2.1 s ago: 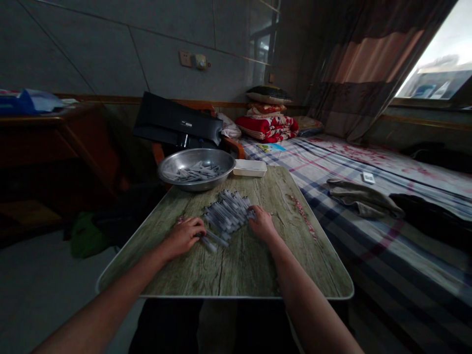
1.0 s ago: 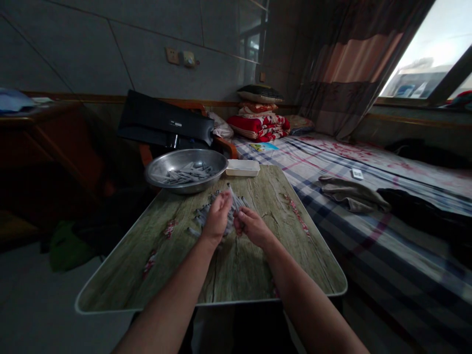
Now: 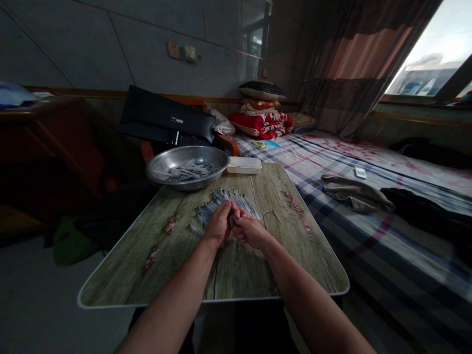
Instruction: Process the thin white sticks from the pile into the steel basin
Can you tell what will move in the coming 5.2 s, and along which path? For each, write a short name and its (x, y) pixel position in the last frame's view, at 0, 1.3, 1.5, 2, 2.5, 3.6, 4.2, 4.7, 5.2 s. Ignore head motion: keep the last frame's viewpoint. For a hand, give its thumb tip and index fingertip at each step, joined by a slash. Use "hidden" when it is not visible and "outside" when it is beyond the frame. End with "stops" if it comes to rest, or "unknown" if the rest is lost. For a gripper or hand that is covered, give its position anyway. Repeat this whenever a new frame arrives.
thin white stick: (232, 213) (231, 214) (223, 207) (221, 223) (229, 207) (230, 209) (230, 208) (225, 205) (211, 207)
left hand: (231, 201)/(234, 210) (232, 201)/(233, 210) (219, 196)/(222, 204) (236, 214)/(237, 211) (240, 206)/(241, 207) (232, 201)/(233, 205) (233, 201)/(233, 206) (226, 199)/(226, 203) (203, 199)/(204, 201)
right hand: (231, 215)/(237, 222) (227, 225)/(227, 224) (229, 228)/(227, 225) (245, 203)/(247, 217) (246, 201)/(249, 214) (240, 211)/(244, 210) (241, 206)/(242, 215) (242, 216)/(242, 212) (247, 214)/(251, 215)

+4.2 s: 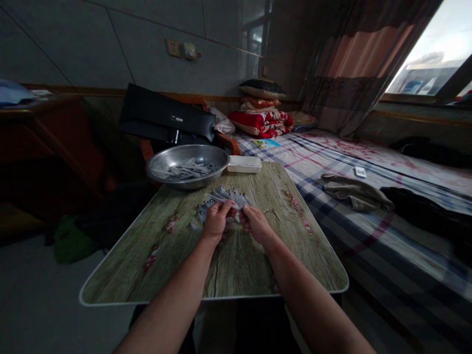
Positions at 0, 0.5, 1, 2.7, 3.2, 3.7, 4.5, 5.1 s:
thin white stick: (230, 206) (225, 203) (212, 206) (244, 218) (223, 208) hidden hidden hidden
left hand: (233, 200)/(233, 204) (227, 198)/(227, 202) (204, 198)/(204, 200) (243, 213)/(247, 208) (218, 197)/(221, 193) (190, 159)/(191, 160) (199, 239)/(207, 239) (221, 219)/(230, 222)
right hand: (242, 205)/(243, 214) (243, 214)/(242, 210) (248, 213)/(252, 214) (259, 201)/(248, 204) (259, 200)/(251, 206) (257, 202)/(250, 209) (255, 203)/(250, 209) (232, 219)/(231, 221)

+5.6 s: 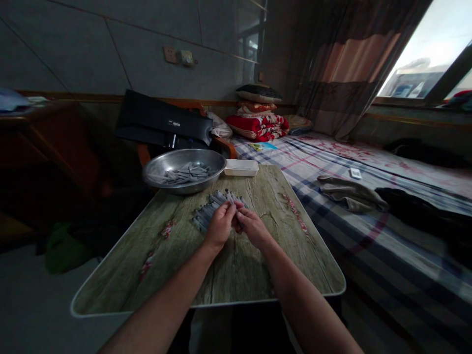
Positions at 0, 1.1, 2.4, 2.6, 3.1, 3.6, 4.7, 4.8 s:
thin white stick: (234, 209) (231, 212) (215, 225) (218, 224) (224, 208) (227, 208) stops
left hand: (239, 203)/(240, 206) (233, 205)/(236, 211) (232, 215)/(232, 211) (232, 217)/(232, 215) (234, 207)/(235, 208) (231, 204)/(231, 207) stops
right hand: (236, 213)/(234, 218) (233, 222)/(226, 208) (245, 204)/(245, 215) (241, 206)/(245, 219) (242, 205)/(247, 215) (240, 206)/(242, 217) (239, 208)/(239, 214) (239, 207)/(241, 218)

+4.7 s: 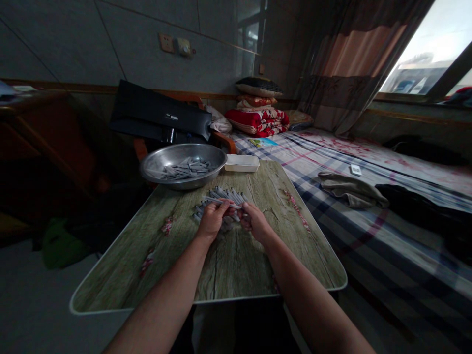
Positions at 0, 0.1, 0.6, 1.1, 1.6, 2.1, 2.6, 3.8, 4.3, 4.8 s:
thin white stick: (231, 206) (229, 206) (226, 203) (193, 196) (212, 202) (228, 210) (233, 211) (230, 213) (202, 178) hidden
left hand: (232, 200)/(232, 203) (231, 200)/(231, 203) (229, 199)/(230, 203) (207, 196)/(206, 195) (218, 195)/(217, 202) (234, 210)/(240, 206) (236, 210)/(238, 205) (236, 210)/(239, 207) (209, 177)/(212, 177) (204, 167)/(200, 158)
right hand: (241, 204)/(241, 210) (240, 203)/(242, 214) (239, 205)/(240, 214) (246, 204)/(250, 206) (243, 208)/(242, 208) (251, 204)/(248, 201) (242, 208)/(235, 200) (251, 210)/(246, 198) stops

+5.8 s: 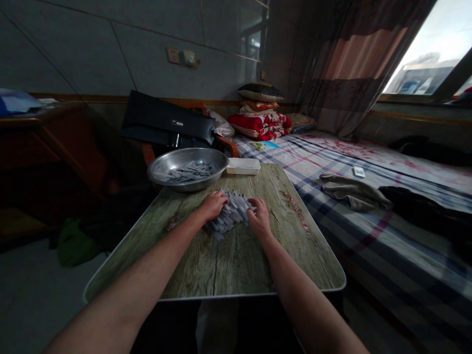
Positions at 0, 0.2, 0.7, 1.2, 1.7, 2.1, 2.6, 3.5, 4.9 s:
thin white stick: hidden hidden hidden (229, 200) (238, 211) (236, 212) (234, 213) (227, 218) (235, 206)
left hand: (222, 205)/(229, 206) (226, 204)/(235, 205) (239, 211)/(237, 214) (235, 195)/(236, 198) (237, 200)/(240, 209) (237, 200)/(239, 210) (233, 199)/(234, 208) (237, 210)/(239, 210) (232, 200)/(236, 203)
right hand: (249, 211)/(246, 203) (250, 208)/(247, 202) (239, 210)/(236, 208) (239, 210)/(237, 212) (237, 212)/(238, 213) (234, 212)/(235, 215) (234, 214)/(235, 219) (247, 202)/(251, 214) (245, 205)/(247, 207)

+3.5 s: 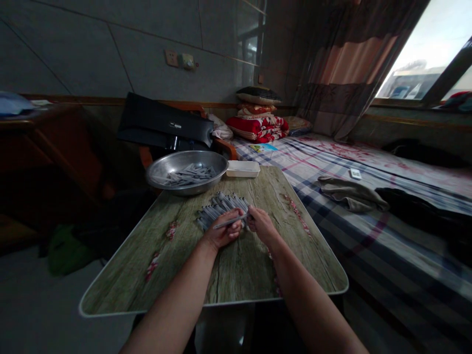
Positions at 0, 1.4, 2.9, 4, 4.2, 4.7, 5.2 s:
thin white stick: (229, 221) (237, 209) (235, 209) (199, 204) (207, 200) (220, 210) (232, 221)
left hand: (240, 213)/(241, 213) (234, 204)/(237, 206) (233, 203)/(235, 206) (199, 199)/(204, 199) (217, 200)/(218, 199) (223, 197)/(223, 210) (237, 208)/(240, 204)
right hand: (249, 205)/(252, 217) (247, 208)/(248, 210) (243, 207)/(244, 217) (244, 212)/(250, 217) (246, 207)/(251, 213) (252, 209)/(252, 207) (255, 208)/(259, 204)

